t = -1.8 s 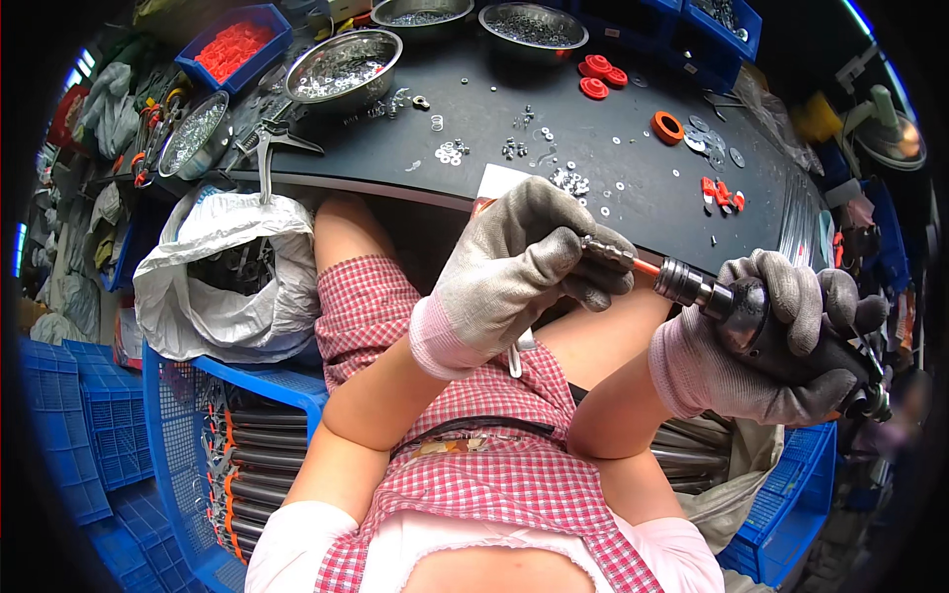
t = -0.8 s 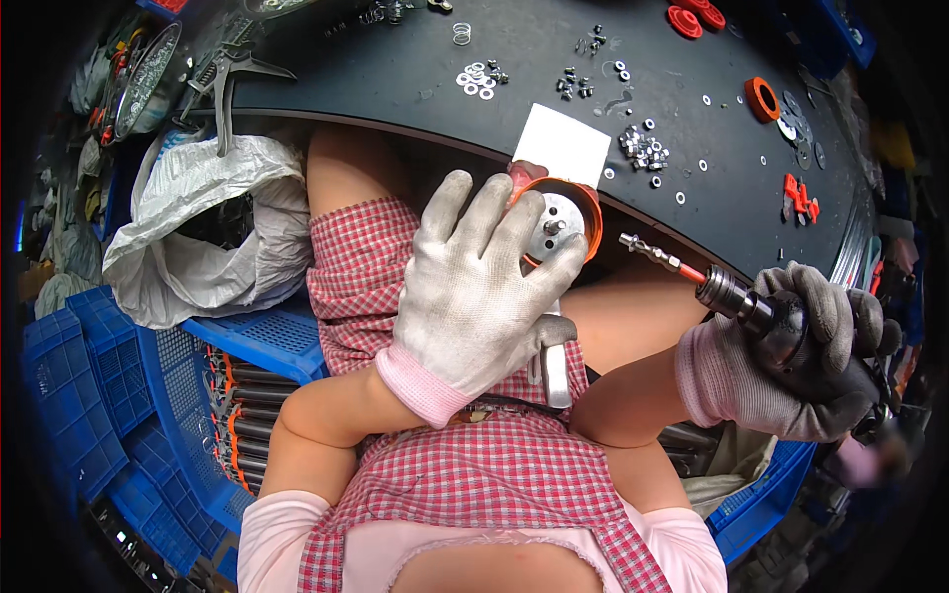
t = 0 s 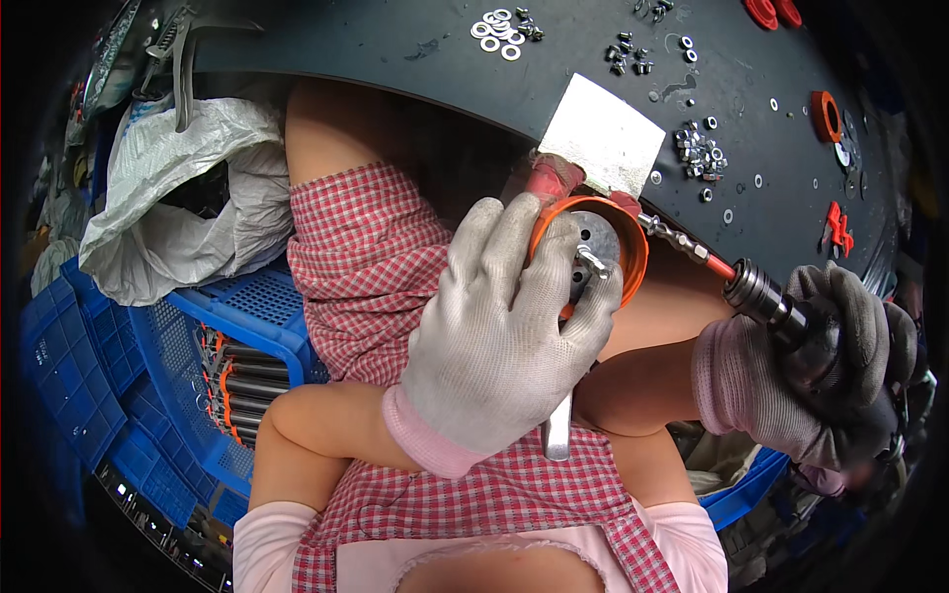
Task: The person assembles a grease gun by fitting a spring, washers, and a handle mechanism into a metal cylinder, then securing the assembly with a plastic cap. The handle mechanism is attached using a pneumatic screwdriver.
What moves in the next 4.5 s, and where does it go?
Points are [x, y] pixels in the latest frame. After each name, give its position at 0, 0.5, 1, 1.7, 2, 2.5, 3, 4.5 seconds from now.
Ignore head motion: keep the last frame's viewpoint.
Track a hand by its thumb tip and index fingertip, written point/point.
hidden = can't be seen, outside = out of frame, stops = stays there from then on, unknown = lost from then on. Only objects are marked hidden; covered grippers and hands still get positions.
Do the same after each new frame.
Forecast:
black pneumatic screwdriver: [820, 356] [800, 432] [794, 452] [810, 432] [830, 429] [826, 424] [806, 437] [791, 440]
orange collar with metal disc: [589, 256] [602, 260] [400, 16] stops
metal coil spring: hidden hidden hidden hidden hidden hidden [616, 156] [572, 201]
left hand: [563, 318]/[604, 274] [579, 290]/[638, 133] [438, 39]/outside outside outside outside [641, 177]/[626, 146] [463, 46]/outside
right hand: [869, 408]/[879, 382] [834, 514]/[864, 448] [809, 526]/[846, 471] [830, 478]/[864, 419] [842, 469]/[873, 414] [838, 470]/[879, 413] [830, 482]/[858, 428] [816, 508]/[862, 443]

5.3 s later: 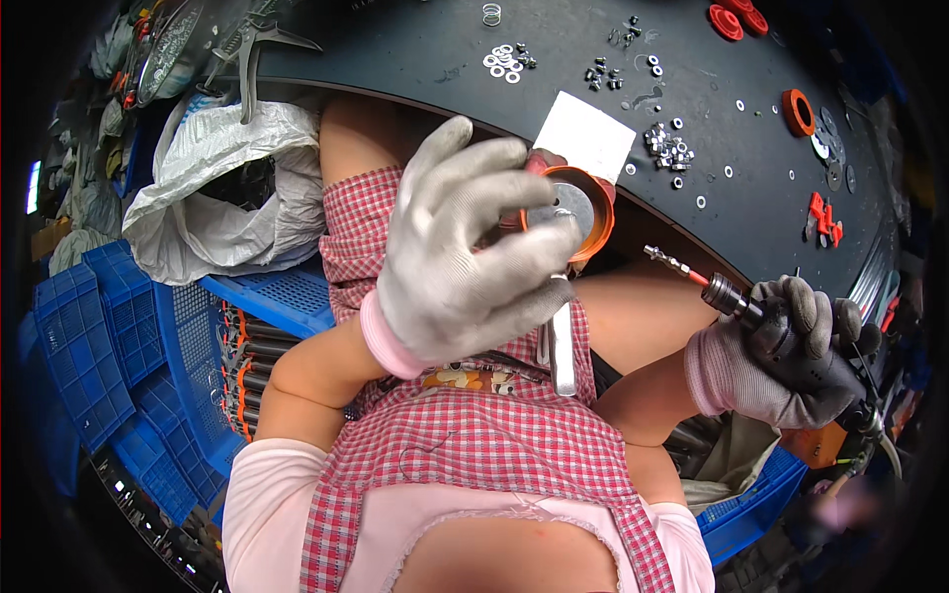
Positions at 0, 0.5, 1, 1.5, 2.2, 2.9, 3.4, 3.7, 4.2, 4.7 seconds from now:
black pneumatic screwdriver: [793, 344] [790, 293] [769, 268] [755, 251] [722, 202] [821, 327] [801, 350] [826, 365] [834, 344] [815, 365]
orange collar with metal disc: [568, 215] [577, 227] [579, 232] [579, 224] [582, 212] [562, 217] [570, 224] stops
left hand: [532, 297]/[568, 228] [555, 302]/[590, 243] [553, 278]/[580, 251] [564, 264]/[565, 239] [575, 251]/[587, 234] [568, 208]/[594, 159] [601, 77]/[605, 64] [602, 78]/[590, 66] [595, 166]/[599, 136] [610, 226]/[591, 182]
right hand: [848, 403]/[863, 331] [848, 331]/[858, 251] [824, 300]/[834, 221] [855, 325]/[788, 163] [818, 297]/[765, 22] [854, 365]/[875, 258] [833, 386]/[869, 297] [869, 430]/[907, 330] unknown

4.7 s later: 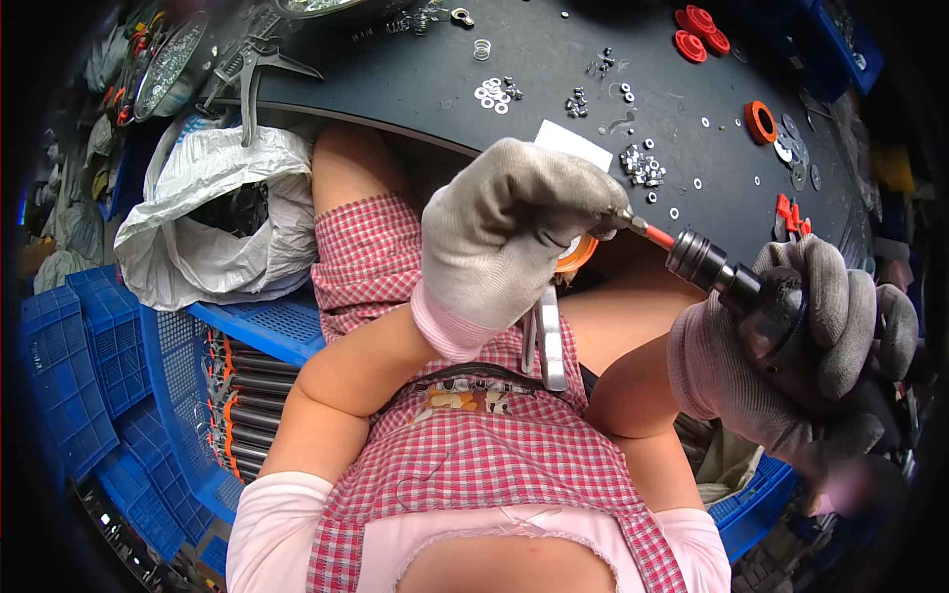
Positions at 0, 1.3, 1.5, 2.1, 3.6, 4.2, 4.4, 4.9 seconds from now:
black pneumatic screwdriver: [793, 334] [718, 228] [717, 247] [716, 245] [727, 204] stops
orange collar with metal disc: [572, 249] [565, 227] [564, 225] [561, 218] [554, 228] stops
red plastic piston disc: [690, 46] [690, 46] [690, 46] [690, 46] [716, 73] [686, 233] [653, 241] [639, 243]
left hand: [603, 229]/[585, 193] [589, 269]/[548, 142] [593, 269]/[549, 143] [590, 261]/[544, 139] [459, 84]/[462, 74] [432, 71]/[431, 66] [423, 63]/[423, 60] [431, 60]/[428, 56]
right hand: [861, 447]/[887, 355] [753, 215]/[766, 84] [742, 264]/[740, 104] [689, 250]/[717, 78] [703, 76]/[715, 60] [676, 252]/[693, 210] [645, 263]/[660, 218] [632, 262]/[642, 223]

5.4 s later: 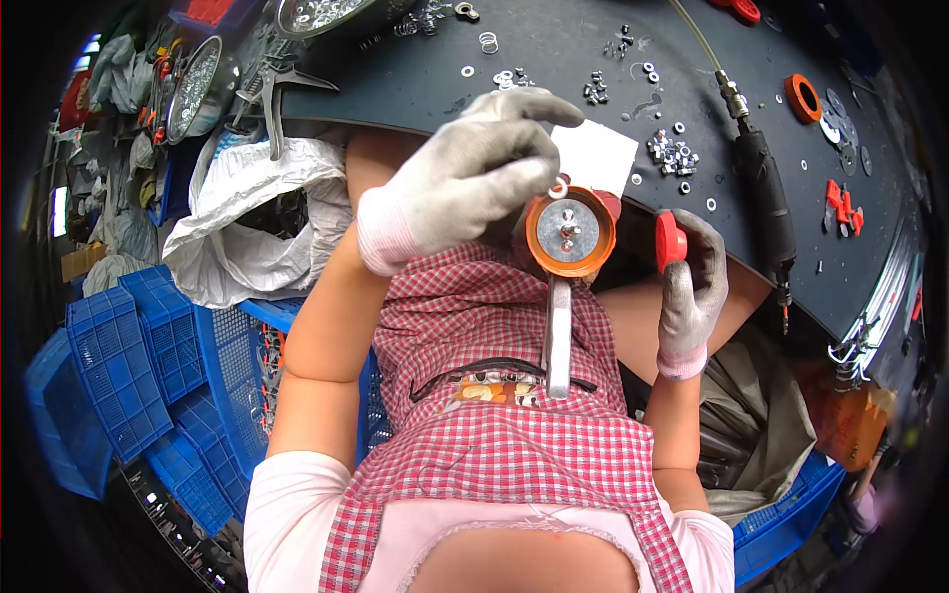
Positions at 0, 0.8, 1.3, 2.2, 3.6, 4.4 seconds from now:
orange collar with metal disc: [569, 231] [577, 266] [554, 240] [559, 222] outside outside
metal handle mechanism with rod: [558, 323] [558, 323] [558, 323] [558, 323] [771, 568] outside
red plastic piston disc: [669, 240] [578, 227] [586, 220] [595, 216] hidden hidden
left hand: [541, 172]/[538, 178] [582, 257]/[581, 188] [605, 269]/[591, 183] [608, 264]/[553, 115] [593, 196]/[609, 242] [397, 383]/[383, 370]
right hand: [666, 265]/[674, 217] [610, 260]/[630, 207] [705, 186]/[715, 185] [609, 221]/[607, 138] outside unknown

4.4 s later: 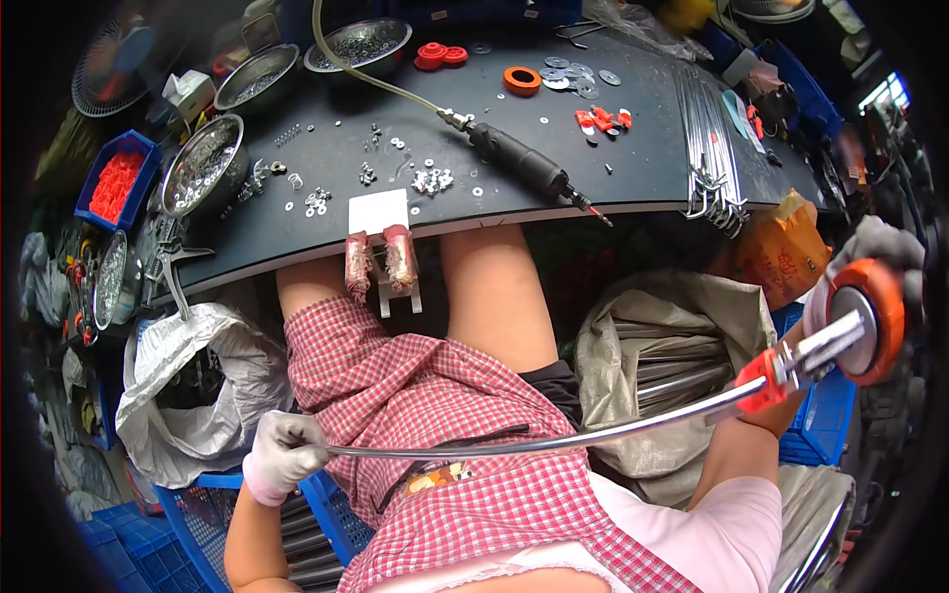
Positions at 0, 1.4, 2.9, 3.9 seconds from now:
orange collar with metal disc: [867, 320] [384, 260] [416, 278] [456, 293]
metal handle mechanism with rod: [801, 360] [360, 318] [376, 329] [412, 326]
shiny metal cylinder: hidden hidden [565, 146] [587, 232]
left hand: [324, 453]/[315, 458] [331, 350]/[343, 376] [344, 395]/[331, 408] [359, 336]/[359, 369]
right hand: [905, 299]/[893, 279] [632, 388]/[653, 407] [546, 222]/[482, 169] [491, 327]/[458, 238]

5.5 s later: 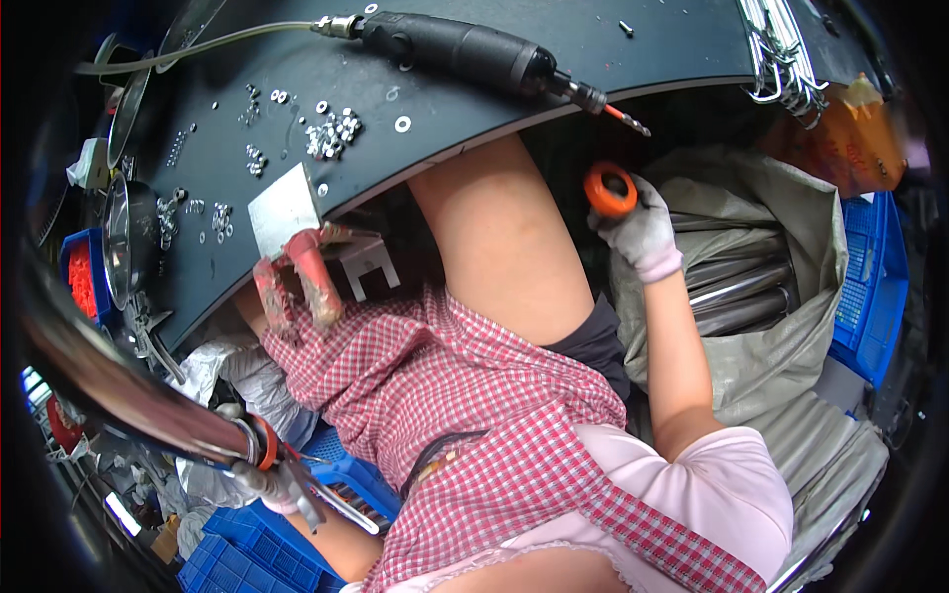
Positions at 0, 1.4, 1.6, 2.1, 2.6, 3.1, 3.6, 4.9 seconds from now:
orange collar with metal disc: [262, 442] [286, 409] [278, 415] [284, 434] [275, 439] [262, 410] [321, 530] hidden
metal handle mechanism with rod: [304, 486] [308, 462] [307, 473] [304, 479] [303, 486] [313, 445] [347, 535] [214, 423]
shiny metal cylinder: [119, 388] [415, 380] [405, 412] [426, 387] [437, 376] [296, 369] [261, 479] [339, 397]
orange plastic end cap: [609, 190] [800, 375] [790, 451] [784, 311] [741, 298] [663, 213] [105, 335] hidden
left hand: [238, 474]/[219, 418] [344, 429]/[289, 329] [336, 442]/[288, 343] [332, 413]/[303, 360] [335, 417]/[298, 363] [288, 448]/[231, 416] [321, 520]/[267, 522] [258, 439]/[257, 423]
right hand: [623, 172]/[595, 166] [728, 383]/[794, 303] [732, 440]/[801, 407] [786, 395]/[747, 191] [764, 384]/[709, 217] [471, 142]/[446, 45] [132, 380]/[125, 298] [489, 390]/[439, 330]

